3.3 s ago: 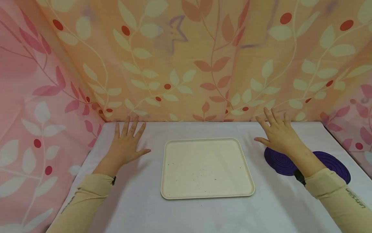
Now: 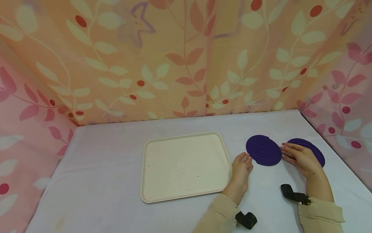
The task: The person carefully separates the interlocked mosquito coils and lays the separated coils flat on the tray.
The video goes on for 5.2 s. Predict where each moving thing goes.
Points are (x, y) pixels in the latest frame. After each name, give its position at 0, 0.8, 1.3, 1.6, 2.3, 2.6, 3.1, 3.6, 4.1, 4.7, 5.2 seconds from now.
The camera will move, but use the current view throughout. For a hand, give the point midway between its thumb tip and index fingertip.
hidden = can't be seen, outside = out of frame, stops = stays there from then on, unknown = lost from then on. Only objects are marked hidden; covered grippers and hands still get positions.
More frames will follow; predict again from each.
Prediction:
purple spiral mosquito coil: (264, 150) (265, 150) (260, 154) (250, 153) (233, 152) (226, 152) (207, 152) (191, 153) (185, 155) stops
purple spiral mosquito coil: (264, 150) (265, 150) (260, 154) (250, 153) (233, 152) (226, 152) (207, 152) (191, 153) (185, 155) stops
left hand: (250, 159) (251, 156) (255, 157) (245, 152) (229, 151) (222, 151) (204, 154) (187, 155) (180, 156) stops
right hand: (285, 146) (282, 147) (275, 145) (266, 144) (243, 148) (233, 148) (213, 148) (197, 149) (190, 153) stops

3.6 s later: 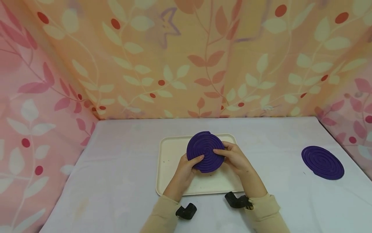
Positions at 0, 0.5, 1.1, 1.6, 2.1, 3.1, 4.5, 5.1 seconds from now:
left hand: (202, 153) (195, 154) (195, 156) (196, 156) (196, 156) (197, 157) (197, 156) (196, 154)
right hand: (212, 149) (205, 152) (203, 153) (203, 152) (204, 152) (203, 151) (205, 150) (210, 145)

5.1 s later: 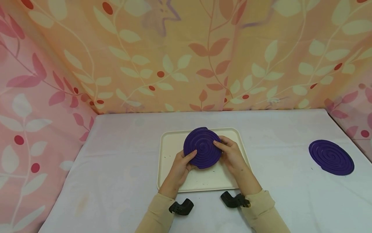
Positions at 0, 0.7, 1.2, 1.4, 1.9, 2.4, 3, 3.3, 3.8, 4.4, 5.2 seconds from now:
purple spiral mosquito coil: (203, 148) (207, 144) (207, 144) (207, 144) (207, 144) (206, 144) (204, 143) (204, 143) (204, 142) stops
left hand: (198, 150) (194, 146) (193, 146) (193, 146) (192, 145) (191, 145) (189, 144) (189, 144) (189, 143) (189, 144) (186, 142)
right hand: (213, 141) (222, 136) (222, 136) (222, 137) (221, 137) (221, 137) (218, 139) (217, 141) stops

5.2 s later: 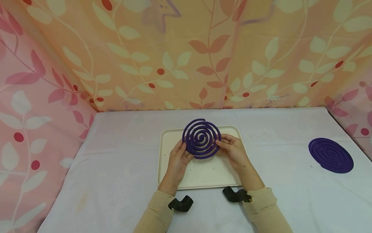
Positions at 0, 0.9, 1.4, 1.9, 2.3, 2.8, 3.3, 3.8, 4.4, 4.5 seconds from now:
purple spiral mosquito coil: (201, 138) (185, 140) stops
purple spiral mosquito coil: (203, 139) (216, 136) stops
left hand: (186, 140) (175, 146) (176, 147) (172, 144) (168, 140) (186, 140) (232, 149) (282, 162) (308, 162) (308, 161)
right hand: (216, 139) (224, 136) (229, 137) (233, 134) (236, 132) (253, 125) (291, 133) (338, 142) (369, 157) (369, 158)

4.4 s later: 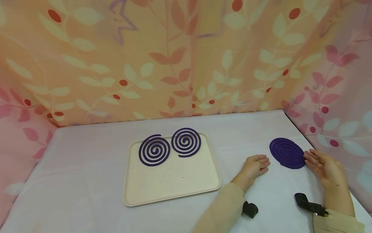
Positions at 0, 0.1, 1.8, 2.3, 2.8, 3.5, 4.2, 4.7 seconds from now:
purple spiral mosquito coil: (287, 153) (287, 153) (285, 158) (269, 154) (248, 159) (218, 172) (189, 165) (177, 165)
purple spiral mosquito coil: (287, 153) (287, 153) (285, 158) (269, 154) (248, 159) (218, 172) (189, 165) (177, 165)
left hand: (268, 161) (269, 160) (264, 159) (262, 162) (242, 163) (210, 173) (189, 166) (176, 166)

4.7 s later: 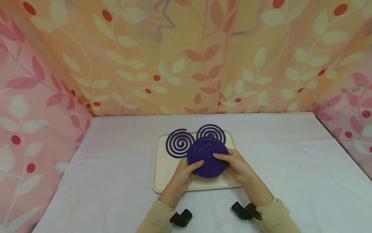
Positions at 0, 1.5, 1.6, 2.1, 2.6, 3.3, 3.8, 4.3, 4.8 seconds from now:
left hand: (203, 160) (199, 162) (199, 162) (197, 159) (194, 157) (192, 155) stops
right hand: (212, 153) (207, 156) (207, 156) (208, 155) (218, 146) stops

